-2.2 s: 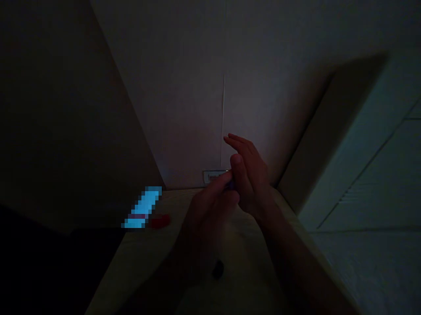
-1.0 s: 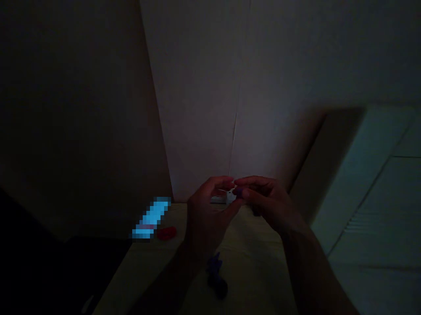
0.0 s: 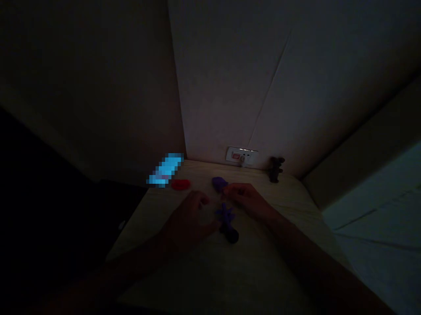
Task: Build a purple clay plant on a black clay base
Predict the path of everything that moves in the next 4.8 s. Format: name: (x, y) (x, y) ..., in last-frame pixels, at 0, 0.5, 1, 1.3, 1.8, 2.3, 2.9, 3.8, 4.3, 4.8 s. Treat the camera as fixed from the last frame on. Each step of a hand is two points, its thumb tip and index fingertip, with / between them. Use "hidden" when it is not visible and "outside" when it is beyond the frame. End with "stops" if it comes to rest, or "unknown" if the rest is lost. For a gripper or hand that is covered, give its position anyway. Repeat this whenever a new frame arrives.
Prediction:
small purple clay piece: (224, 193) (224, 200) (235, 216) (237, 218) (243, 217) stops
purple clay plant with black base: (227, 221) (227, 221) (227, 221) (227, 221) (237, 232) (234, 233) stops
left hand: (217, 220)/(209, 205) (210, 225)/(207, 206) (218, 233)/(212, 205) (227, 233)/(217, 204) (243, 231)/(240, 221) (247, 231)/(243, 225) (247, 229)/(244, 223) stops
right hand: (222, 191)/(221, 196) (222, 206)/(221, 199) (233, 220)/(232, 212) (235, 223)/(233, 214) (242, 221)/(240, 216) (244, 223)/(243, 214) (244, 223)/(242, 217) (244, 222)/(242, 216) (245, 222)/(243, 216) (246, 220)/(243, 212)

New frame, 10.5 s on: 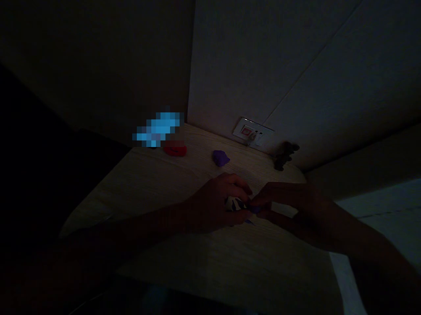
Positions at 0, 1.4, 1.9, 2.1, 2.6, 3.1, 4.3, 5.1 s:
right hand: (260, 214)/(248, 211) (259, 209)/(253, 207) (260, 209)/(251, 205) (260, 209)/(250, 205) (261, 208)/(250, 206) (262, 208)/(252, 208) (260, 207)/(248, 202) (262, 220)/(246, 214)

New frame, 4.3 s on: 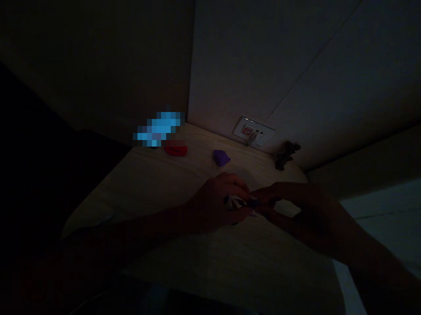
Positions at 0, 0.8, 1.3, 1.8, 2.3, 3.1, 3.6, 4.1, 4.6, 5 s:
small purple clay piece: (253, 203) (256, 214) (255, 213) (256, 212) (255, 210) (253, 205) (257, 216) (257, 218) (257, 218) (247, 191)
purple clay plant with black base: (241, 207) (244, 214) (244, 214) (243, 213) (241, 212) (240, 210) (241, 229) (242, 229) (242, 231) (238, 208)
left hand: (252, 212)/(253, 205) (251, 223)/(254, 216) (251, 222)/(254, 216) (252, 221)/(254, 213) (253, 219)/(252, 210) (255, 217)/(253, 208) (255, 226)/(256, 220) (255, 229)/(256, 222) (256, 228)/(256, 221) (248, 198)/(244, 197)
right hand: (261, 208)/(249, 202) (263, 220)/(247, 214) (262, 219)/(250, 215) (263, 218)/(253, 215) (264, 213)/(254, 211) (260, 212)/(253, 207) (263, 221)/(250, 215) (262, 226)/(249, 219) (262, 226)/(248, 217) (257, 200)/(250, 183)

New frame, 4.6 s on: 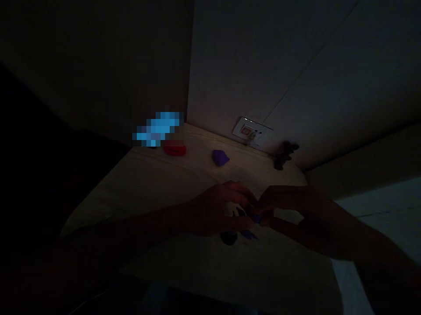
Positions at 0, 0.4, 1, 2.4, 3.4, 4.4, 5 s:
small purple clay piece: (256, 217) (246, 190) (238, 180) (224, 199) stops
purple clay plant with black base: (241, 230) (238, 207) (232, 201) (223, 221) (223, 216) stops
left hand: (255, 227)/(255, 220) (247, 197)/(243, 197) (242, 186)/(237, 187) (223, 166)/(223, 167) (223, 165)/(224, 166) (218, 154)/(220, 157) (208, 116)/(216, 123)
right hand: (261, 225)/(247, 216) (256, 200)/(249, 182) (232, 200)/(238, 174) (223, 219)/(227, 190) (222, 212)/(225, 188) (244, 181)/(240, 182) (242, 181)/(237, 183)

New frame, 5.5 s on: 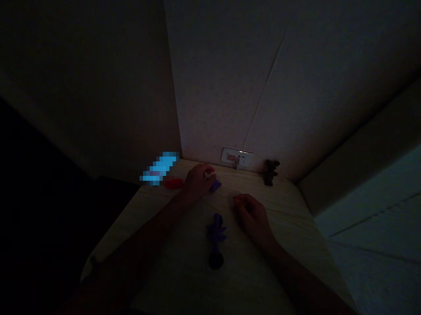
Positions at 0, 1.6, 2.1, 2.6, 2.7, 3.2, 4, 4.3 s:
left hand: (216, 175)/(216, 172) (214, 180)/(215, 175) (216, 180)/(215, 175) (214, 180)/(214, 175) (214, 182)/(216, 174) (221, 189)/(223, 174) (223, 191)/(224, 189) (225, 191)/(225, 191)

